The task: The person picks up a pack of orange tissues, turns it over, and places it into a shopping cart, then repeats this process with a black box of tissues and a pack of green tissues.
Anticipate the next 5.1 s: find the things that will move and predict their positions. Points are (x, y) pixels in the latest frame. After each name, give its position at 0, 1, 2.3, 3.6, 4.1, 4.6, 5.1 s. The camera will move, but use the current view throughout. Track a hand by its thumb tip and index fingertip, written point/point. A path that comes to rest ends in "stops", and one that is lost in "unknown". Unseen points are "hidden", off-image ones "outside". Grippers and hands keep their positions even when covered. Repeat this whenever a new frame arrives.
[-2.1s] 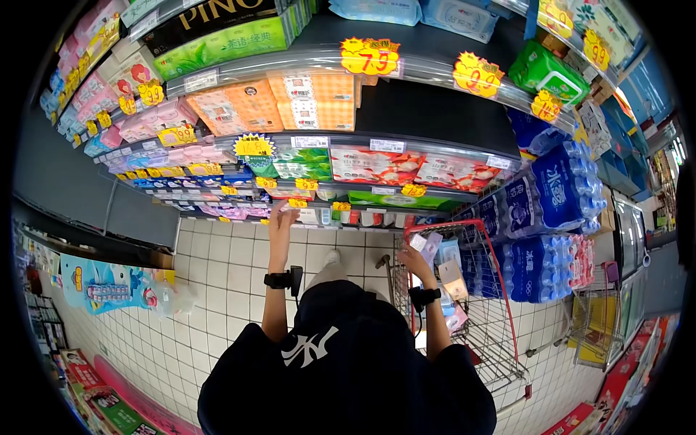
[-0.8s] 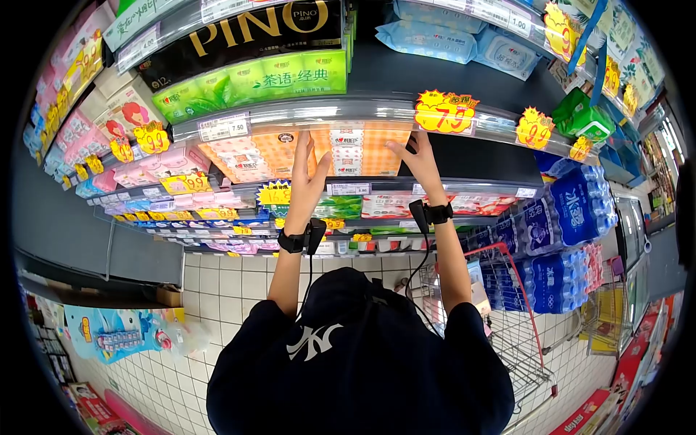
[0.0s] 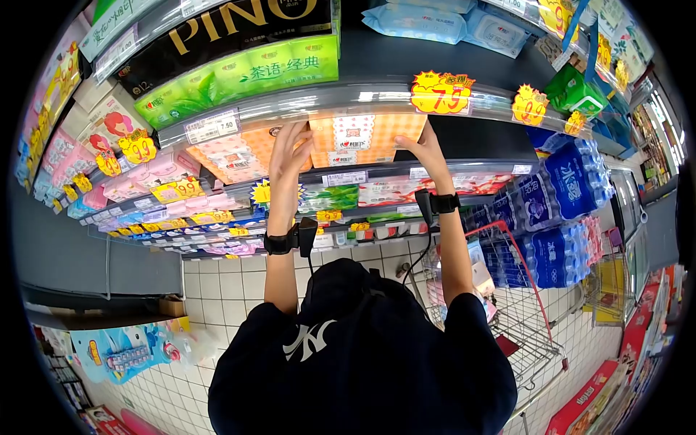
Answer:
orange checkered tissue pack: (367, 134) (394, 200) (432, 250) (508, 300) (534, 309) (543, 318) (548, 322)
left hand: (308, 145)/(300, 118) (330, 227)/(316, 178) (371, 255)/(351, 213) (486, 310)/(455, 263) (528, 321)/(503, 277) (543, 321)/(523, 281) (553, 332)/(543, 289)
right hand: (397, 135)/(407, 111) (436, 216)/(451, 164) (517, 276)/(506, 214) (564, 317)/(553, 270) (577, 334)/(562, 287) (575, 344)/(568, 304) (567, 340)/(560, 313)

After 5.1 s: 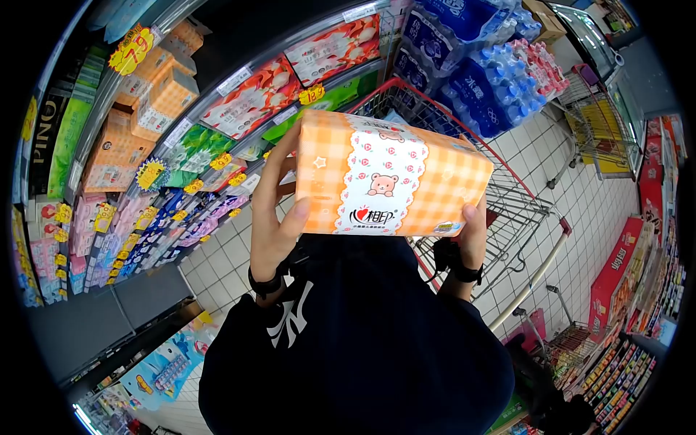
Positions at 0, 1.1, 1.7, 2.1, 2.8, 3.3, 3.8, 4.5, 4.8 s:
orange checkered tissue pack: (391, 176) (402, 191) (387, 194) (391, 190) (404, 145) (409, 160) (399, 167) stops
left hand: (308, 195)/(292, 128) (332, 187)/(317, 142) (290, 172)/(301, 147) (298, 178)/(302, 143) (323, 161)/(327, 138) (305, 168)/(308, 152) (314, 170)/(315, 153) (305, 177)/(306, 160) (283, 185)/(284, 171)
right hand: (465, 202)/(459, 155) (478, 221)/(473, 160) (474, 221)/(477, 158) (478, 230)/(470, 154) (443, 158)/(458, 132) (424, 161)/(440, 159) (422, 176)/(422, 181) (393, 211)/(396, 213) (392, 206)/(393, 209)

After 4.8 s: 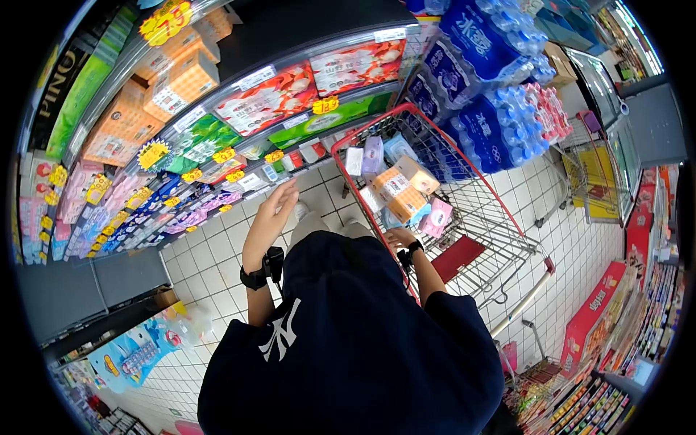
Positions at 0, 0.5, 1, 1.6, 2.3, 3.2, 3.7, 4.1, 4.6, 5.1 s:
orange checkered tissue pack: (181, 86) (181, 86) (181, 86) (181, 86) (181, 86) (182, 87) (185, 86) (185, 80) (179, 89) (169, 116)
left hand: (295, 193)/(297, 179) (255, 190)/(256, 176) (213, 194)/(215, 183) (165, 175)/(167, 163) (147, 141)/(145, 129) (154, 124)/(147, 114) (157, 124)/(148, 112) (155, 128)/(143, 112) (140, 145)/(127, 122) (118, 166)/(109, 141)
right hand: (386, 227)/(386, 229) (378, 192)/(378, 191) (324, 158)/(325, 149) (247, 117)/(247, 103) (192, 85)/(203, 56) (185, 82)/(196, 53) (187, 86)/(200, 55) (186, 88)/(196, 55) (182, 99)/(197, 61) (177, 100)/(195, 70)

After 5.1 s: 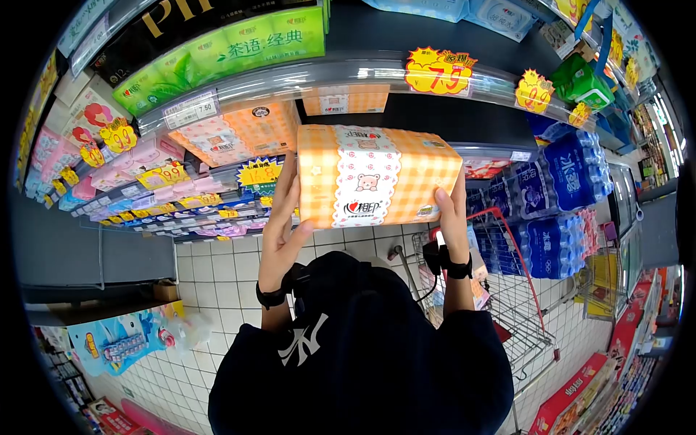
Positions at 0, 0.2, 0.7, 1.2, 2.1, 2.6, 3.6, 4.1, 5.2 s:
orange checkered tissue pack: (377, 176) (373, 192) (393, 214) (421, 217) (456, 237) (487, 256) (522, 295) (529, 314) (469, 321)
left hand: (314, 220)/(301, 171) (306, 223)/(290, 177) (322, 239)/(306, 182) (352, 222)/(342, 176) (394, 218)/(387, 192) (435, 231)/(431, 204) (499, 264)/(494, 245) (522, 282)/(517, 268) (462, 312)/(457, 304)
right hand: (434, 185)/(445, 154) (433, 202)/(440, 167) (468, 219)/(472, 170) (495, 229)/(493, 184) (527, 262)/(520, 211) (550, 286)/(545, 235) (552, 321)/(565, 290) (548, 340)/(563, 318) (484, 330)/(486, 325)

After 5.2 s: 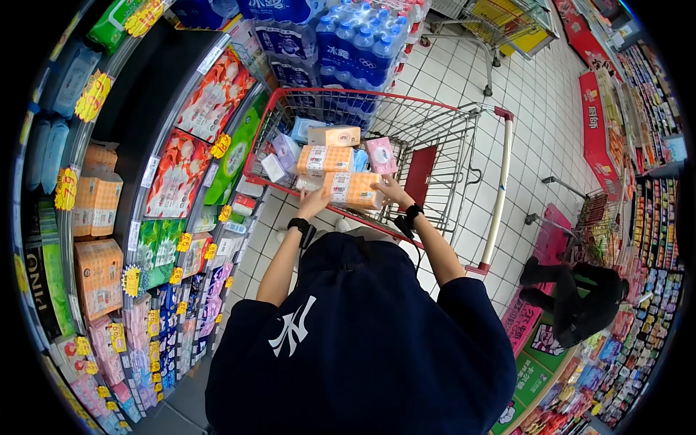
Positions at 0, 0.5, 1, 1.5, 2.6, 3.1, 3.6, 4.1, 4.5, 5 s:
orange checkered tissue pack: (353, 190) (360, 196) (365, 204) (357, 205) (352, 201) (342, 203) (342, 203) (342, 203) (342, 203) hidden
left hand: (333, 193)/(327, 191) (334, 198)/(332, 197) (335, 205)/(331, 208) (335, 213)/(331, 215) (326, 216)/(323, 207) (288, 225)/(284, 215) (253, 250)/(251, 245) (229, 258)/(227, 253) (208, 257)/(208, 251) (168, 259)/(169, 253)
right hand: (371, 183)/(380, 173) (381, 189)/(388, 182) (384, 211)/(389, 210) (376, 217)/(381, 215) (366, 223)/(374, 217) (355, 221)/(368, 215) (314, 223)/(324, 217) (300, 222)/(303, 209) (289, 218)/(286, 199) (231, 221)/(235, 206)

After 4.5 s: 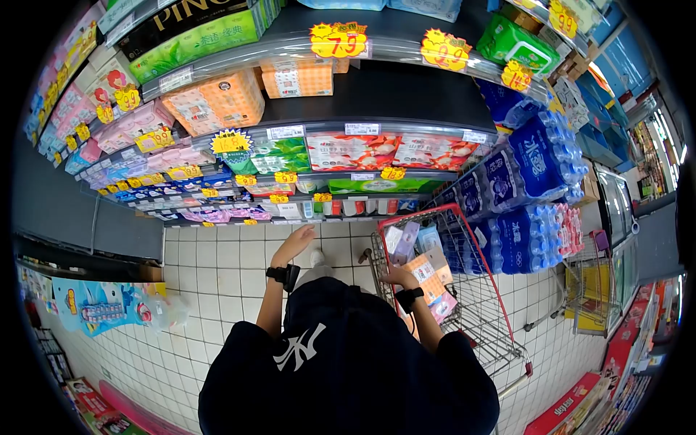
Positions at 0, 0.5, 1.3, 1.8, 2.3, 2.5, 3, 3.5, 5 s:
orange checkered tissue pack: (294, 64) (294, 64) (294, 64) (294, 64) (295, 73) (294, 73) (294, 72) (296, 87) (264, 121)
left hand: (314, 231)/(314, 225) (291, 191)/(293, 185) (268, 117)/(266, 102) (263, 89)/(256, 75) (272, 80)/(265, 68) (272, 80)/(265, 67) (270, 94)/(257, 73) (266, 117)/(260, 97) (207, 157)/(203, 126)
right hand: (378, 277)/(387, 262) (353, 233)/(362, 225) (321, 110)/(328, 97) (319, 70)/(327, 60) (326, 66)/(334, 61) (325, 68)/(333, 64) (316, 70)/(327, 59) (317, 87)/(338, 75) (334, 130)/(340, 116)

